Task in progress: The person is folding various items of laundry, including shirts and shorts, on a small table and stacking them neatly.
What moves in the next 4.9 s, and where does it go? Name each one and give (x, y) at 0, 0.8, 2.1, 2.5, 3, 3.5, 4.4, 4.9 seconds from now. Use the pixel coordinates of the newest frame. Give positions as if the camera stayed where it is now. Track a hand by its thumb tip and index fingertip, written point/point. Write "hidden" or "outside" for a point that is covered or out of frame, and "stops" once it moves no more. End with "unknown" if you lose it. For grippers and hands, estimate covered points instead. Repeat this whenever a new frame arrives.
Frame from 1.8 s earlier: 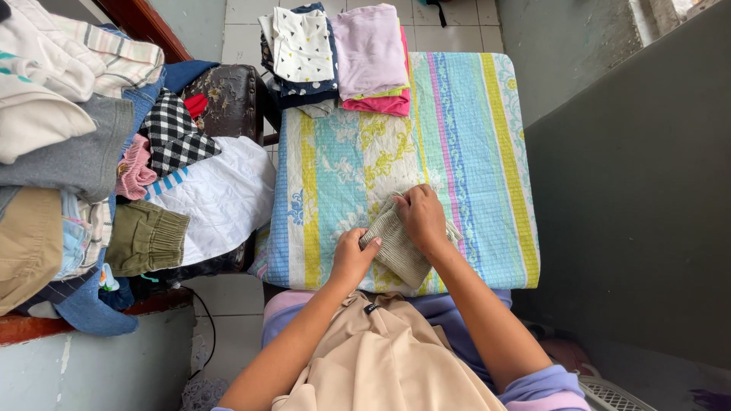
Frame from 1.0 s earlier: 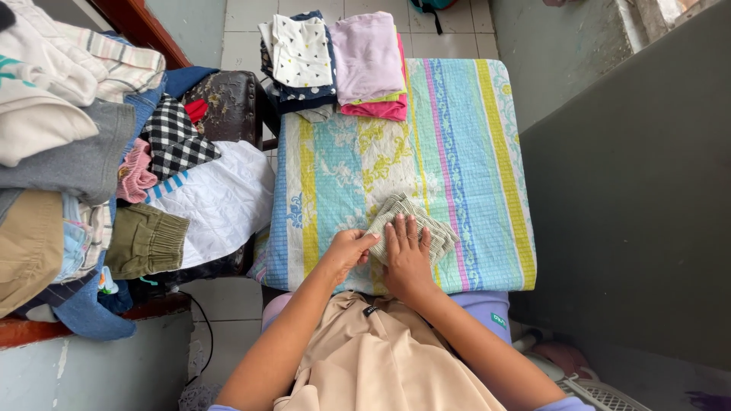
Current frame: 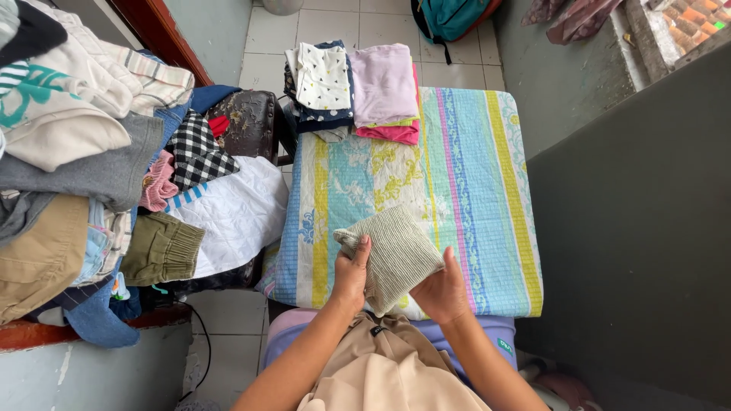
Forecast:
olive green ribbed shorts: (391, 255) (382, 228) (380, 64) (381, 63) (380, 72) stops
gray and white striped shorts: (6, 21) (6, 21) (6, 21) (6, 21) (6, 21) (6, 21) (386, 215) (400, 262)
left hand: (369, 235)/(361, 244) (335, 211)/(335, 217) (335, 199)/(320, 175) (336, 198)/(322, 176) (334, 195)/(319, 173) outside (349, 180)/(359, 162) (374, 326)/(374, 309)
right hand: (451, 242)/(412, 241) (406, 238)/(396, 231) (380, 110)/(367, 75) (379, 105)/(369, 70) (368, 195)/(368, 172) (360, 207)/(361, 190) (416, 187)/(419, 180) (469, 266)/(475, 249)

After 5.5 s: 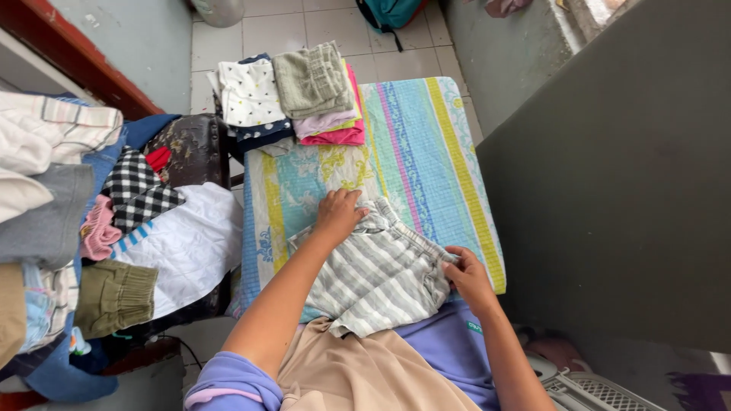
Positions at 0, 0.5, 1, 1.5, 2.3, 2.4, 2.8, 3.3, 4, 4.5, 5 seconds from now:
gray and white striped shorts: (375, 272) (422, 178) (429, 235) (358, 240) (353, 241) (342, 253) (347, 263) (339, 263) (343, 261) (343, 262) (349, 271)
left hand: (367, 211)/(359, 193) (348, 159)/(352, 150) (354, 215)/(358, 204) (295, 296)/(286, 282) (294, 288)/(294, 282) (295, 306)/(292, 296) (276, 255)/(277, 259) (277, 266)/(269, 259) (332, 274)/(310, 246) (327, 273)/(307, 246) (305, 289)/(292, 275)
right hand: (445, 265)/(446, 251) (514, 184)/(515, 162) (502, 134)/(510, 122) (375, 257)/(370, 243) (391, 304)/(387, 301) (407, 300)/(400, 305) (381, 219)/(382, 221) (364, 220)/(378, 221) (354, 248)/(362, 216) (355, 239)/(358, 210) (373, 219)/(370, 217)

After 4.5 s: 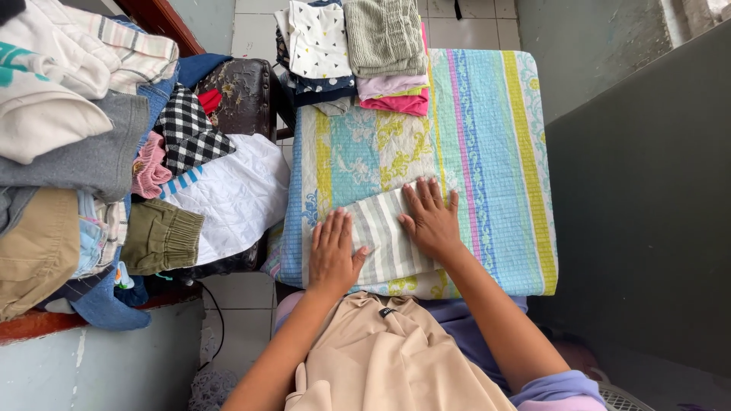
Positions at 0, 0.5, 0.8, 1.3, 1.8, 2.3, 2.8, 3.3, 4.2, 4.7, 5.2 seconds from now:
gray and white striped shorts: (380, 236) (383, 245) (412, 185) (411, 228) (420, 234) (419, 232) (416, 227) (417, 223) (416, 227) (407, 241) (397, 249)
left hand: (368, 246)/(350, 215) (341, 258)/(328, 241) (361, 241)/(365, 234) (403, 292)/(404, 291) (407, 294)/(407, 242) (395, 237)/(385, 256) (397, 221)/(386, 227) (440, 255)/(426, 209) (418, 265)/(423, 219) (378, 244)/(369, 236) (395, 247)/(381, 236)
right hand: (398, 215)/(405, 185) (418, 196)/(415, 194) (482, 154)/(476, 153) (475, 216)/(468, 215) (429, 291)/(412, 268) (447, 241)/(442, 234) (443, 216)/(455, 218) (432, 219)/(437, 200) (426, 218)/(430, 198) (426, 241)/(446, 232) (420, 247)/(428, 249)

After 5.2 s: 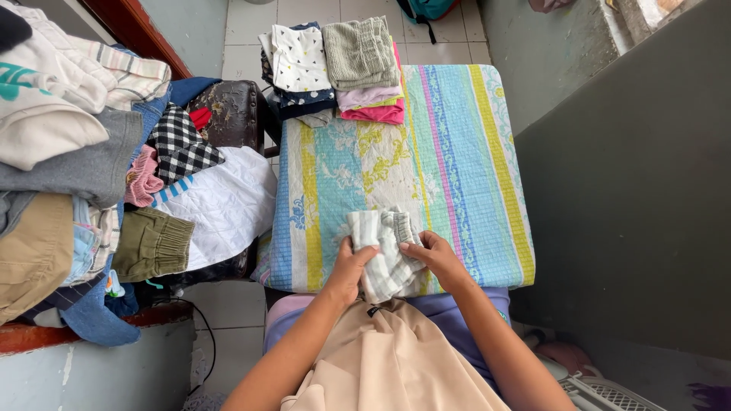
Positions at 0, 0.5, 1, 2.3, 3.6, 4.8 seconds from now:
gray and white striped shorts: (385, 252) (372, 242) (371, 244) (292, 48) (293, 56) (293, 56)
black shorts: (11, 29) (11, 29) (11, 29) (11, 29) outside (376, 226)
left hand: (380, 245)/(367, 237) (365, 231)/(349, 223) (356, 232)/(341, 225) (326, 212)/(320, 201) outside (339, 198)/(330, 199)
right hand: (405, 245)/(413, 249) (387, 244)/(404, 219) (389, 241)/(405, 217) (267, 65)/(281, 38) (367, 209)/(358, 202) (410, 229)/(428, 209)

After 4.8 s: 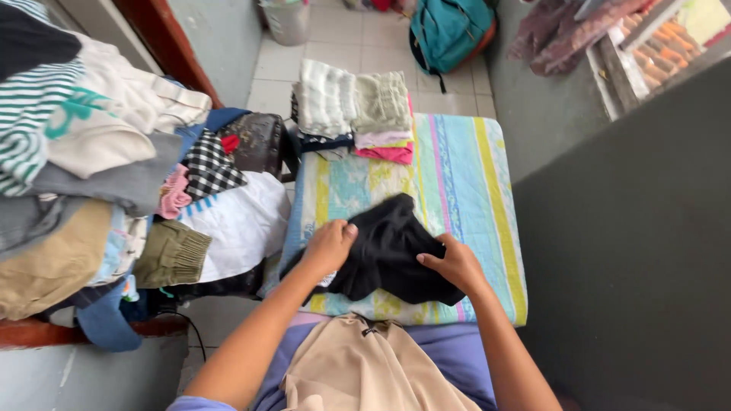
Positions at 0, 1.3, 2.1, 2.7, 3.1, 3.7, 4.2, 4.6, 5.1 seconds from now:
black shorts: (386, 253) (429, 202) (422, 213) (415, 259) (413, 252) (385, 252) (414, 118) (404, 220) (406, 246)
left hand: (354, 225)/(345, 225) (378, 304)/(379, 308) (354, 267)/(364, 249) (370, 350)/(357, 306) (335, 326)/(340, 305) (342, 286)/(314, 270) (328, 112)/(308, 76) (322, 285)/(330, 271) (320, 318)/(321, 308)
right hand: (418, 259)/(435, 242) (411, 132)/(405, 105) (407, 294)/(418, 259) (511, 352)/(491, 352) (528, 322)/(519, 317) (441, 255)/(450, 255) (525, 104)/(540, 104) (492, 278)/(492, 274) (507, 304)/(507, 299)

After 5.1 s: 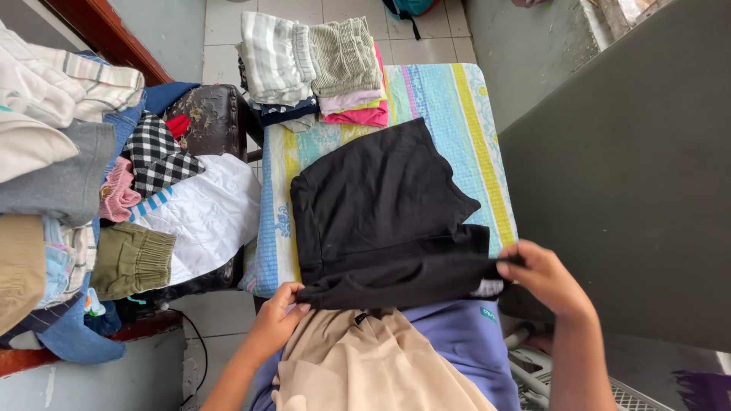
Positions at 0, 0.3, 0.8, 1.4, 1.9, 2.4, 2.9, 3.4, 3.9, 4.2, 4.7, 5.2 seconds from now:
black shorts: (388, 219) (381, 212) (377, 211) (385, 205) (383, 208) (380, 212) (380, 219) (374, 215) (384, 219) (390, 243) stops
left hand: (306, 305)/(307, 293) (309, 265)/(301, 259) (315, 255)/(302, 257) (356, 252)/(355, 232) (351, 254)/(346, 228) (299, 192)/(277, 181) (302, 177)/(298, 176) (304, 186)/(292, 175) (306, 198)/(295, 183) (297, 243)/(304, 240) (291, 261)/(300, 266) (339, 229)/(345, 221)
right hand: (500, 267)/(499, 262) (449, 205)/(462, 202) (452, 199)/(464, 204) (359, 237)/(369, 216) (427, 227)/(443, 199) (459, 202)/(476, 204) (403, 153)/(405, 137) (409, 129)/(405, 113) (443, 146)/(441, 141) (483, 267)/(474, 258) (485, 262)/(473, 262) (404, 235)/(398, 222)

